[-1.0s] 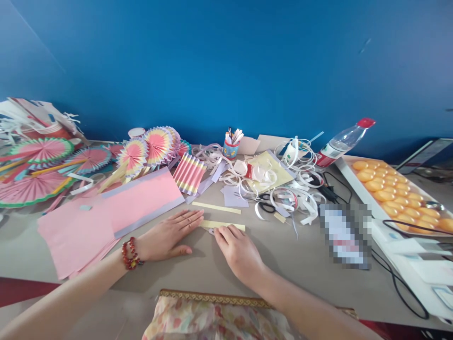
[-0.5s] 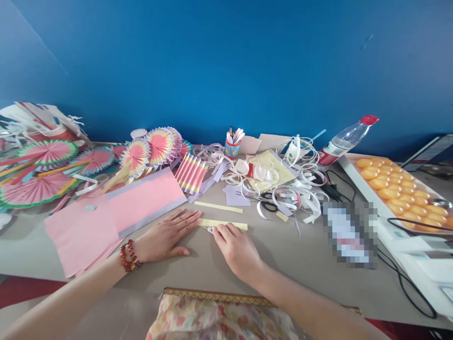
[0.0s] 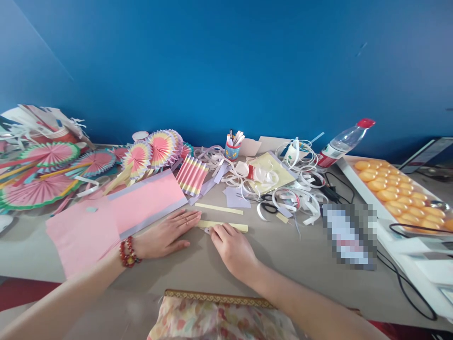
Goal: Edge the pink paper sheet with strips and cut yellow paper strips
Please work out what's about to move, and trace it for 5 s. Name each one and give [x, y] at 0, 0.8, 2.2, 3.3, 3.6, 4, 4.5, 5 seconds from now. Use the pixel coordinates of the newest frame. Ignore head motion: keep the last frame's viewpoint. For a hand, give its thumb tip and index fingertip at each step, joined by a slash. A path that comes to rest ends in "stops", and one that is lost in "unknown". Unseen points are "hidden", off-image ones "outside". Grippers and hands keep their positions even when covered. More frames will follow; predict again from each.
small craft knife: [208, 230] [208, 230] [235, 262] [235, 261] [235, 261] [246, 280] [257, 249] [254, 243]
folded yellow paper strip: [222, 226] [223, 226] [228, 228] [226, 232] [226, 229] [214, 254] [214, 241] [213, 235]
left hand: [190, 243]/[203, 219] [190, 222]/[209, 208] [213, 221]/[208, 221] [211, 210]/[217, 203] [216, 230]/[215, 226] [207, 229]/[220, 233] [220, 244]/[218, 238] [225, 240]/[225, 239]
right hand: [217, 236]/[210, 231] [217, 237]/[210, 232] [251, 267]/[237, 259] [250, 265]/[238, 260] [248, 266]/[238, 259] [263, 287]/[251, 277] [271, 261]/[263, 247] [271, 252]/[257, 245]

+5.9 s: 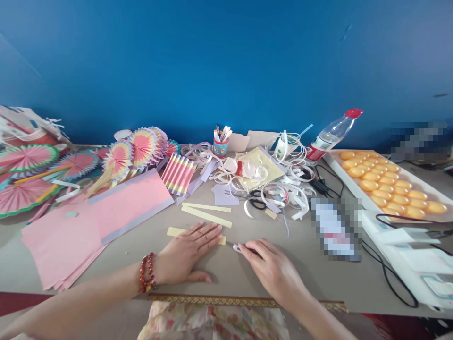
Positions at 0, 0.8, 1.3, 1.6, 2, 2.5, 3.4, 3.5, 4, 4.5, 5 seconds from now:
small craft knife: [236, 247] [231, 248] [226, 248] [224, 248] [219, 247] [214, 246] [202, 244] [202, 244] [198, 244] [191, 244] [191, 243]
left hand: [212, 283]/[225, 238] [212, 283]/[224, 238] [202, 278]/[217, 236] unknown
right hand: [249, 253]/[238, 247] [244, 256]/[233, 249] [241, 256]/[229, 248] [238, 256]/[227, 248] [231, 256]/[222, 248] [226, 253]/[217, 246] [213, 251]/[205, 245] [212, 251]/[205, 246] [209, 250]/[202, 245] [200, 250]/[194, 246] [201, 249]/[195, 246]

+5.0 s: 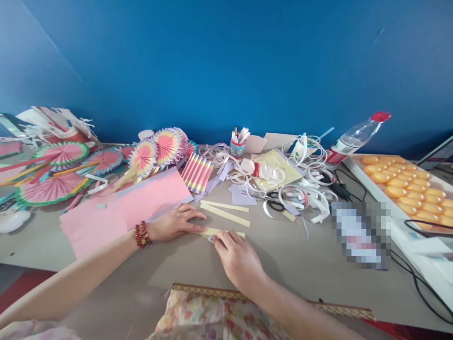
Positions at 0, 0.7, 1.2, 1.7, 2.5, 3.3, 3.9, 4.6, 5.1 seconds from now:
small craft knife: [211, 239] [204, 239] [197, 241] [250, 257] [257, 258] [256, 258] [275, 255] [267, 245] [263, 247]
folded yellow paper strip: [219, 233] [220, 233] [220, 233] [220, 229] [234, 223] [228, 230] [225, 261] [220, 236] [221, 233]
left hand: [193, 228]/[207, 231] [181, 233]/[207, 231] [183, 233]/[205, 232] [206, 229]/[205, 226] [217, 218]/[220, 213] [224, 235]/[223, 221] [222, 233]/[231, 230] [232, 240]/[233, 238] [231, 238]/[237, 234]
right hand: [221, 246]/[215, 242] [213, 245]/[207, 239] [207, 248]/[201, 243] [270, 266]/[253, 258] [276, 268]/[258, 256] [276, 269]/[258, 258] [291, 270]/[283, 257] [284, 259]/[271, 247] [281, 258]/[267, 249]

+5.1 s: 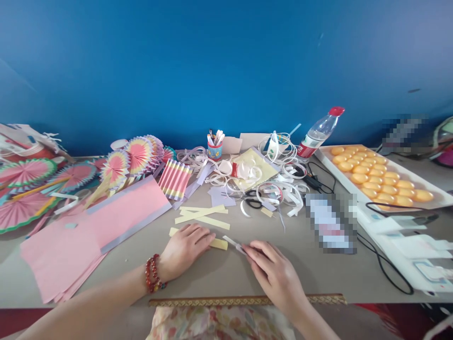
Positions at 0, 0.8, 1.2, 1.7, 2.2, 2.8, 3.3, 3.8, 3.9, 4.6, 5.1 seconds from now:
small craft knife: [239, 247] [237, 250] [235, 249] [231, 249] [223, 251] [222, 251] [208, 249] [207, 248] [206, 249] [195, 249] [195, 248]
left hand: [208, 242]/[215, 237] [210, 286]/[223, 241] unknown
right hand: [256, 256]/[243, 248] [250, 256]/[238, 249] [248, 255]/[237, 250] [245, 256]/[235, 251] [236, 258]/[225, 251] [235, 258]/[223, 250] [221, 259]/[210, 251] [217, 256]/[209, 250] [217, 256]/[208, 251] [206, 256]/[198, 250] [207, 255]/[197, 249]

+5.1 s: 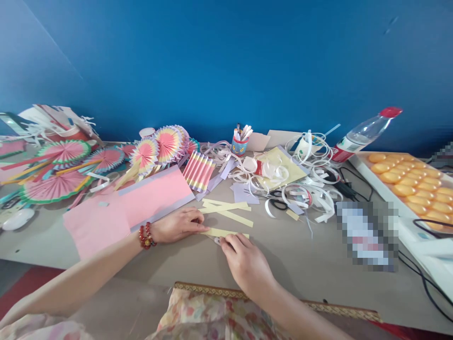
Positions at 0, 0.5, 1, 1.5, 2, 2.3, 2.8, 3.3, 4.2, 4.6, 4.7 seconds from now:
small craft knife: [217, 241] [208, 238] [202, 238] [210, 271] [254, 269] [261, 266] [262, 265] [261, 264] [259, 264] [261, 267] [263, 270]
folded yellow paper strip: [224, 233] [224, 234] [225, 234] [221, 233] [228, 233] [235, 236] [223, 223] [231, 220] [207, 178] [229, 218] [230, 230]
thin yellow paper strip: hidden hidden hidden hidden hidden [238, 234] [218, 229] [217, 224] [188, 224] stops
left hand: [200, 229]/[212, 231] [192, 225]/[214, 231] [193, 225]/[213, 232] [208, 243]/[211, 224] [211, 228]/[209, 232] [212, 217]/[218, 220] [225, 199]/[232, 206] [226, 216]/[224, 198] [199, 182]/[201, 180] [226, 224]/[230, 219] [229, 233]/[232, 230]
right hand: [230, 249]/[220, 242] [219, 246]/[211, 240] [212, 244]/[204, 239] [223, 279]/[213, 272] [274, 281]/[257, 268] [280, 280]/[266, 265] [283, 279]/[269, 264] [281, 279]/[267, 264] [279, 279]/[264, 264] [281, 280]/[267, 265] [282, 281]/[269, 267]

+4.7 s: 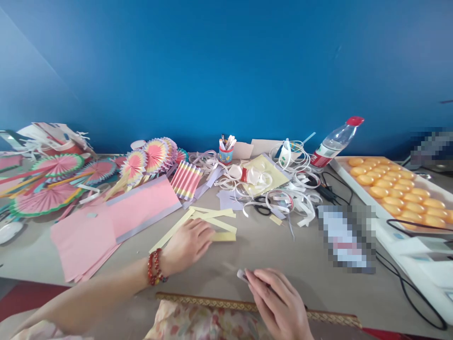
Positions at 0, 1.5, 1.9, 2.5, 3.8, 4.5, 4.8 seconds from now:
small craft knife: [241, 275] [247, 259] [246, 258] [240, 258] [222, 257] [217, 255] [207, 253]
folded yellow paper strip: [212, 236] [211, 245] [209, 244] hidden hidden [209, 244] [210, 244]
left hand: [211, 240]/[215, 237] [216, 249]/[219, 243] [221, 297]/[235, 248] unknown
right hand: [259, 286]/[246, 272] [264, 268]/[251, 261] [263, 267]/[251, 259] [255, 268]/[243, 259] [234, 268]/[224, 257] [229, 266]/[219, 256] [218, 264]/[209, 254]

